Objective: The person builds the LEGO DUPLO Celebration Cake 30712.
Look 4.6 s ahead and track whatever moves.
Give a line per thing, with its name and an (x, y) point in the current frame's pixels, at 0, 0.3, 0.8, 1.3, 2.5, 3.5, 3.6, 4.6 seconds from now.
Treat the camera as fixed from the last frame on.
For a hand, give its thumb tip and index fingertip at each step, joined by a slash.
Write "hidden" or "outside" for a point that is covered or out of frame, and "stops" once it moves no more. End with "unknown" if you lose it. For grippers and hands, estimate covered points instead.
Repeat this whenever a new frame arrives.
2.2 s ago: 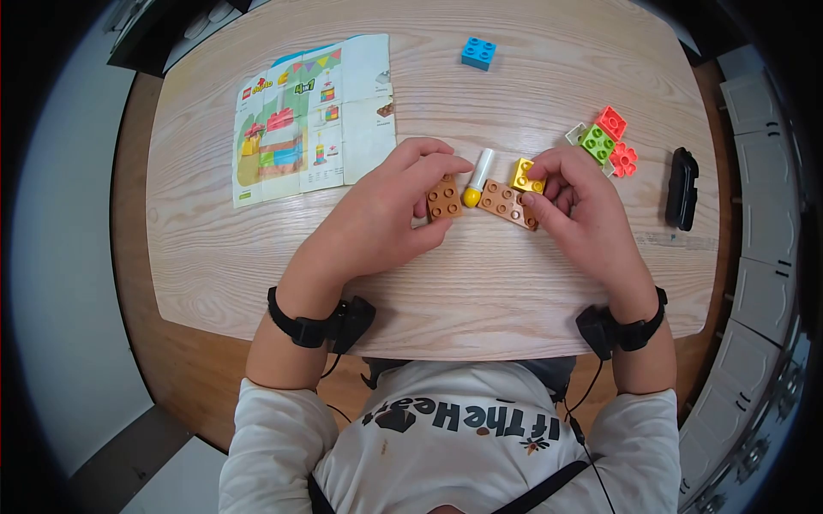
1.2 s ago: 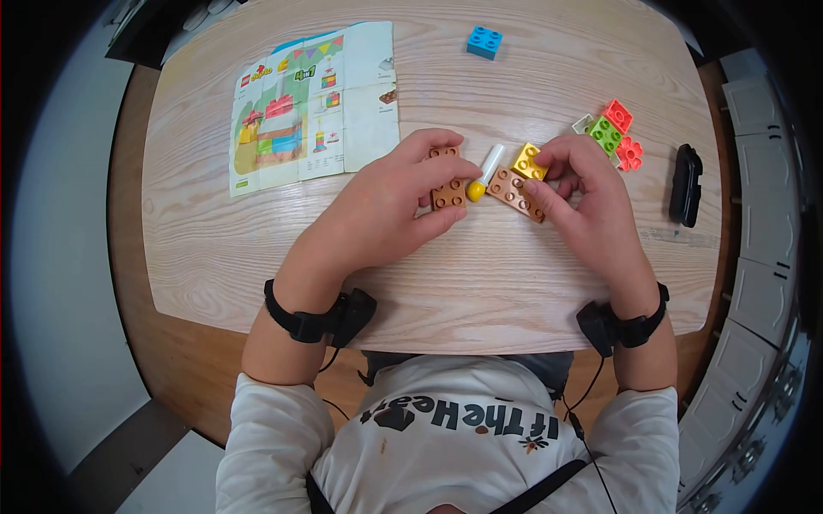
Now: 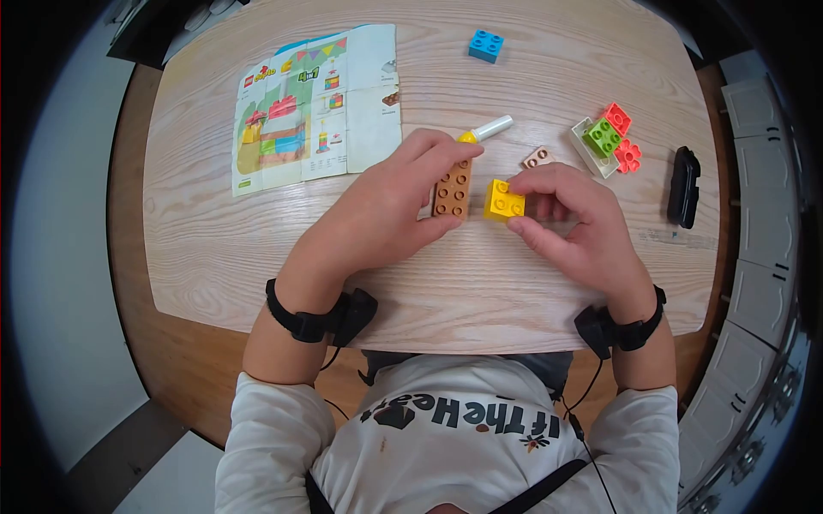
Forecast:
brown 2x4 DUPLO plate: (453, 188) (460, 192) (468, 201) (466, 200) (469, 200) hidden hidden hidden
brown 2x4 DUPLO plate: (538, 161) (538, 161) (538, 161) (538, 161) (522, 170) (477, 196) (474, 195) (468, 186)
yellow 2x2 DUPLO brick: (505, 199) (511, 185) (500, 200) (490, 200) (494, 199) (487, 216) (487, 216) (518, 189)
left hand: (447, 224)/(483, 152) (449, 222)/(479, 151) (456, 221)/(486, 170) (456, 219)/(486, 168) (450, 220)/(485, 160) (476, 230)/(477, 181) (474, 228)/(475, 181) (463, 212)/(474, 169)
right hand: (516, 226)/(515, 193) (521, 214)/(524, 178) (513, 223)/(506, 186) (505, 220)/(496, 193) (541, 199)/(536, 154) (501, 225)/(499, 181) (500, 225)/(498, 176) (528, 212)/(519, 173)

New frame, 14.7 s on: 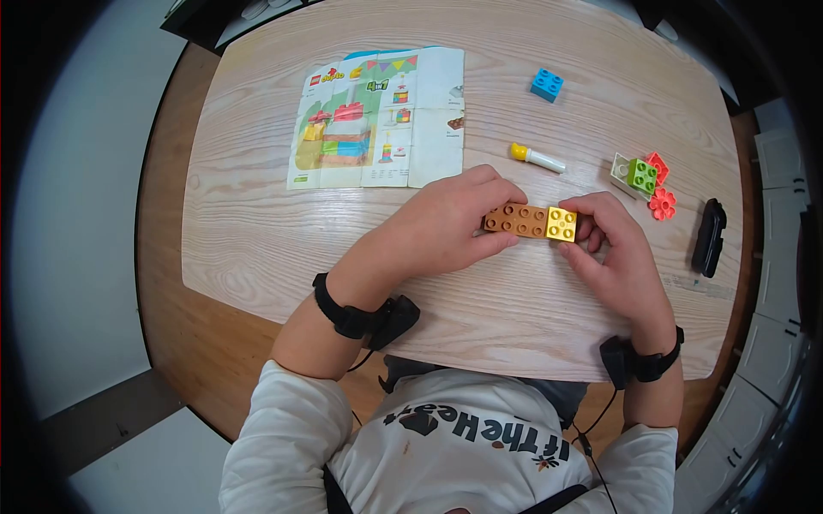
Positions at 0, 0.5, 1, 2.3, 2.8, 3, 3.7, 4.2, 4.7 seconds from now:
brown 2x4 DUPLO plate: hidden hidden hidden (538, 221) (546, 222) (545, 220) (563, 189) (551, 204) (551, 204)
brown 2x4 DUPLO plate: (515, 220) (515, 220) (516, 220) (515, 184) (512, 217) (512, 216) (508, 217) (510, 229) (509, 229)
yellow 2x2 DUPLO brick: (562, 225) (561, 225) (561, 225) (561, 224) (562, 223) (563, 222) (590, 194) (575, 206) (575, 210)
right hand: (567, 248)/(563, 208) (567, 248)/(563, 210) (567, 248)/(564, 210) (568, 248)/(564, 213) (568, 247)/(565, 211) (569, 244)/(567, 207) (587, 219)/(592, 183) (581, 233)/(580, 191) (582, 238)/(587, 188)

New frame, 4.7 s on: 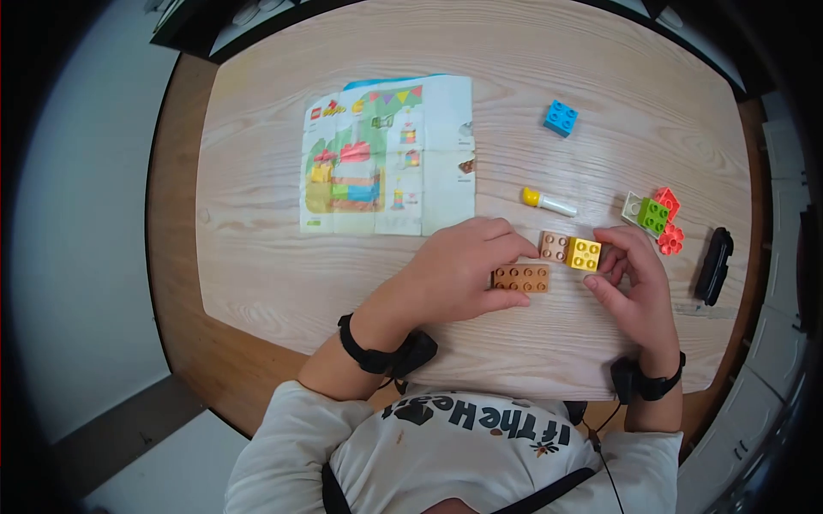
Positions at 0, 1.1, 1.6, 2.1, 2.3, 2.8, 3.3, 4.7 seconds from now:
brown 2x4 DUPLO plate: (519, 278) (535, 296) stops
lime green 2x2 DUPLO brick: (652, 216) (644, 222) (556, 240) (562, 250) (561, 254) (556, 265) (557, 265) hidden
blue 2x2 DUPLO brick: (559, 118) (559, 118) (559, 118) (559, 118) (559, 118) (559, 118) (559, 118) (559, 262)
left hand: (518, 291)/(531, 253) (631, 246)/(644, 208) (552, 263)/(566, 224) (558, 273)/(569, 239) (556, 291)/(572, 237) (528, 327)/(576, 247) (548, 210)/(556, 149) (557, 289)/(568, 248)
right hand: (589, 282)/(596, 234) (588, 282)/(595, 251) (589, 274)/(598, 246) (584, 276)/(591, 241) (582, 280)/(589, 243) (583, 295)/(590, 252) (581, 291)/(587, 257) (576, 289)/(579, 254)

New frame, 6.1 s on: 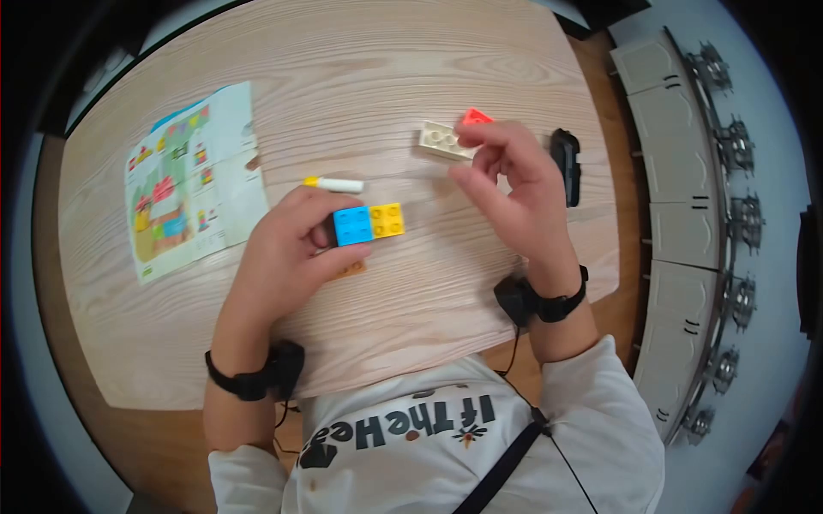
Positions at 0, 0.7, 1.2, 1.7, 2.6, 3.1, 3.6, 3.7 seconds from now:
brown 2x4 DUPLO plate: (351, 269) (351, 269) (351, 269) (351, 269) (351, 269) (351, 269) (332, 263) (332, 269)
coral red 2x2 DUPLO brick: (476, 120) (505, 117) (385, 211) (388, 220) stops
left hand: (360, 257)/(356, 211) (357, 253)/(357, 209) (358, 254)/(356, 206) (357, 254)/(355, 210) (363, 255)/(359, 209) (357, 257)/(355, 204) (320, 288)/(312, 238) (321, 290)/(317, 247)
right hand: (456, 173)/(460, 136) (497, 131)/(501, 100) (393, 233)/(374, 195) (392, 246)/(387, 219) (390, 243)/(373, 190) (391, 256)/(373, 206) stops

